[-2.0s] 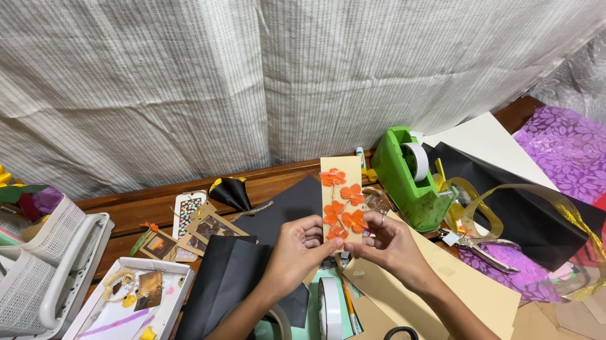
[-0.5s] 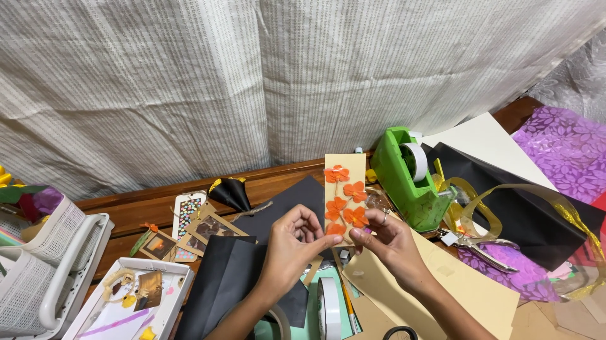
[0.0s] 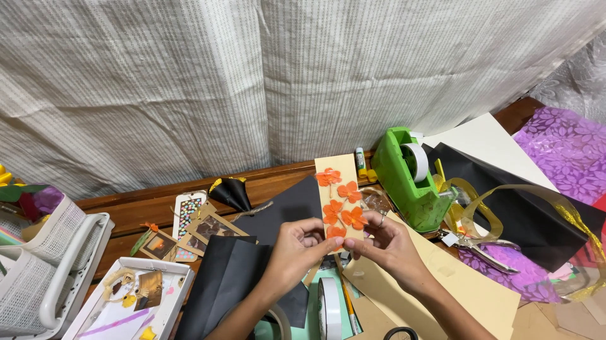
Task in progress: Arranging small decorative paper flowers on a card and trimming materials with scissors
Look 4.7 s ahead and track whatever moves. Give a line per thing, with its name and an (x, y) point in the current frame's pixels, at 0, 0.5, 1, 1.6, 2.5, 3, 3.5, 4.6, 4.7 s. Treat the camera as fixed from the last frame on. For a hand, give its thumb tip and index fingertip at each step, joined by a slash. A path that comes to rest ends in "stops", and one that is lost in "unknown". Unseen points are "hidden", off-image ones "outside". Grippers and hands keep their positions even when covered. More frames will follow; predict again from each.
cream card strip with orange flowers: (340, 201) (341, 202) (342, 203) (343, 205) (338, 198) (338, 199) (336, 198) (329, 195) (329, 195)
small orange flower: (336, 233) (336, 239) (336, 246) (339, 249) (334, 232) (330, 230) (325, 228) stops
left hand: (342, 238)/(341, 236) (342, 236)/(338, 243) (342, 241)/(343, 237) (344, 244)/(344, 239) (344, 239)/(343, 231) (334, 234)/(337, 228) (335, 235)/(334, 230) (334, 233)/(332, 223) (334, 234)/(332, 222)
right hand: (348, 243)/(352, 227) (345, 247)/(347, 228) (344, 249)/(344, 227) (345, 240)/(348, 237) (348, 241)/(350, 228) (342, 242)/(346, 232) (345, 238)/(342, 232) (344, 236)/(341, 240) (343, 237)/(339, 238)

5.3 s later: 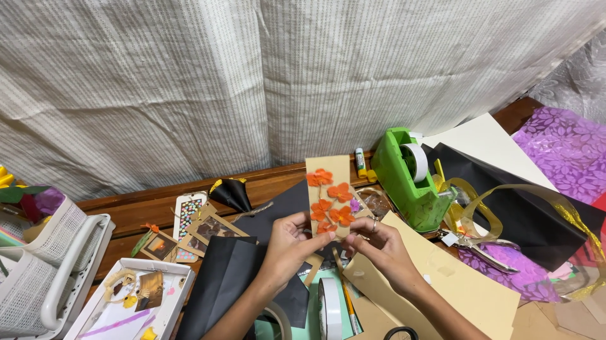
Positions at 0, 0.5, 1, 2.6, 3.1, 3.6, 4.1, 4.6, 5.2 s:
cream card strip with orange flowers: (329, 198) (329, 196) (338, 202) (315, 239) stops
black-handled scissors: (401, 334) (401, 334) (401, 334) hidden hidden (393, 306) (385, 293) (358, 286) (350, 282)
small orange flower: (326, 229) (327, 226) (331, 231) (333, 260) stops
white double-sided tape roll: (329, 310) (329, 310) (329, 310) (329, 310) (320, 300) stops
left hand: (335, 233)/(335, 218) (337, 234)/(334, 218) (339, 236)/(337, 236) (310, 320)/(321, 282) (317, 310)/(321, 265) (316, 305)/(319, 278) (319, 305)/(322, 284) stops

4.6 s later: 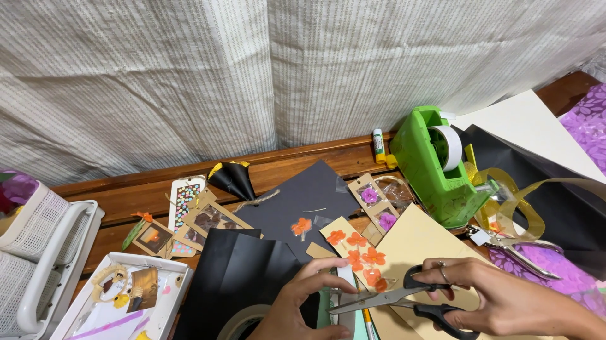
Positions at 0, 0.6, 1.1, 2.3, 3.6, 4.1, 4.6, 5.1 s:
cream card strip with orange flowers: (354, 256) (354, 256) (354, 256) (354, 256) (360, 242) (350, 224) (380, 231) (376, 225)
small orange flower: (375, 279) (375, 279) (375, 279) (375, 279) (369, 277) (393, 308) stops
white double-sided tape roll: (344, 299) (343, 299) (343, 299) (342, 304) (344, 320) stops
small white piece of tape: hidden hidden hidden hidden hidden (408, 268) (384, 275) (382, 265)
left hand: (355, 324)/(356, 293) (355, 324)/(358, 292) (354, 327)/(356, 298) (323, 296)/(348, 278) (361, 255)/(366, 243) (351, 240)/(353, 221) (379, 248)/(386, 242) (375, 245)/(351, 268)
right hand: (444, 317)/(413, 282) (437, 313)/(420, 306) (433, 309)/(407, 283) (402, 332)/(389, 302) (376, 279)/(397, 225) (413, 290)/(415, 276) (390, 272)/(389, 272) (390, 260)/(419, 257)

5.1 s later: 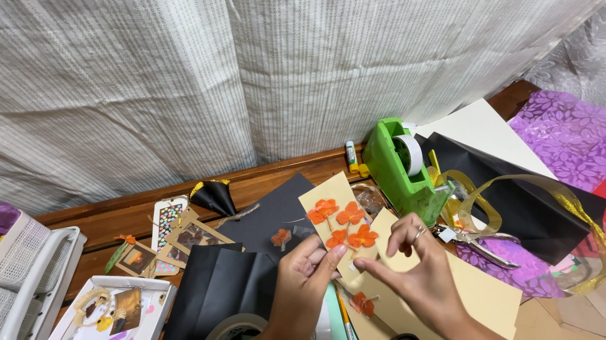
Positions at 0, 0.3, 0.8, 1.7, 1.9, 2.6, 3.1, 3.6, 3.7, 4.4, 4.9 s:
cream card strip with orange flowers: (342, 228) (347, 218) (353, 208) (344, 209) (347, 212) (350, 216) (346, 213) (358, 215) (347, 215) (359, 210) (294, 213)
small white piece of tape: (353, 266) (362, 261) (364, 255) (357, 254) (357, 257) hidden hidden hidden (360, 265) (368, 252) hidden
left hand: (345, 248)/(324, 270) (350, 244)/(352, 244) (354, 263)/(352, 236) (349, 268)/(344, 246) (352, 272)/(348, 248) (358, 277)/(352, 256) (354, 276)/(348, 255) (362, 281)/(354, 256) (355, 278)/(348, 258) (356, 269)/(352, 258) (305, 262)/(300, 242)
right hand: (360, 260)/(385, 256) (372, 255)/(386, 238) (379, 255)/(406, 228) (373, 256)/(381, 248) (362, 262)/(365, 250) (364, 264)/(370, 255) (360, 268)/(363, 252) (365, 263)/(375, 260) (363, 266)/(367, 253) (369, 260)/(376, 259) (396, 292)/(404, 302)

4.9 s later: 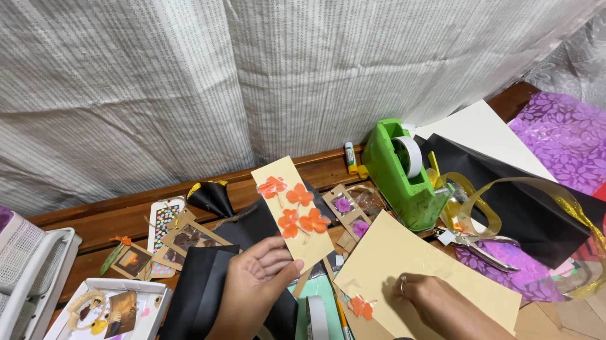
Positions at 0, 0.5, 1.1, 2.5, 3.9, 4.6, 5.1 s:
cream card strip with orange flowers: (293, 213) (303, 212) (306, 214) (338, 226) (336, 228) (347, 238) (344, 235)
small orange flower: (360, 307) (360, 307) (360, 307) (365, 279) (352, 274) stops
left hand: (304, 264)/(299, 243) (312, 263)/(310, 244) (314, 266)/(311, 248) (346, 286)/(320, 238) (350, 282)/(319, 238) (352, 289)/(337, 255) (345, 280)/(336, 244)
right hand: (395, 294)/(403, 303) (391, 290)/(394, 290) (371, 303)/(374, 297) (389, 305)/(377, 289) (392, 286)/(397, 266) (366, 296)/(371, 280) (371, 298)/(374, 272)

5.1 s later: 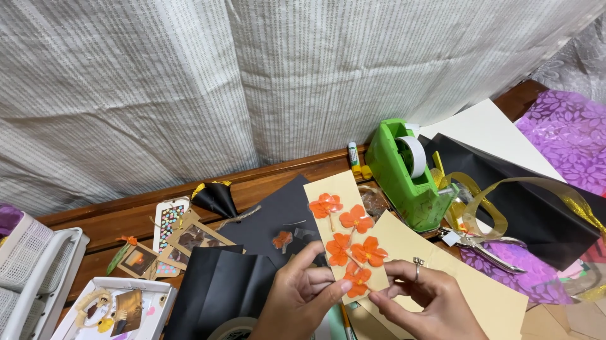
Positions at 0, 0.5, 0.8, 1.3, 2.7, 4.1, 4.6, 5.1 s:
cream card strip with orange flowers: (347, 236) (352, 242) (351, 243) (348, 228) (343, 228) (344, 212) (339, 235) (337, 226)
small orange flower: (356, 279) (352, 285) (351, 283) (339, 263) (345, 262) (344, 246) (335, 269) (337, 261)
left hand: (348, 282)/(338, 245) (351, 282)/(345, 265) (357, 288)/(350, 260) (336, 268)/(342, 240) (350, 264)/(348, 250) (336, 242)/(335, 216) (327, 230)/(319, 205) (338, 243)/(348, 221)
right hand: (374, 300)/(377, 274) (363, 281)/(370, 275) (364, 278)/(368, 276) (359, 267)/(356, 270) (357, 275)/(361, 262) (366, 258)/(362, 255) (344, 283)/(341, 291) (358, 267)/(348, 289)

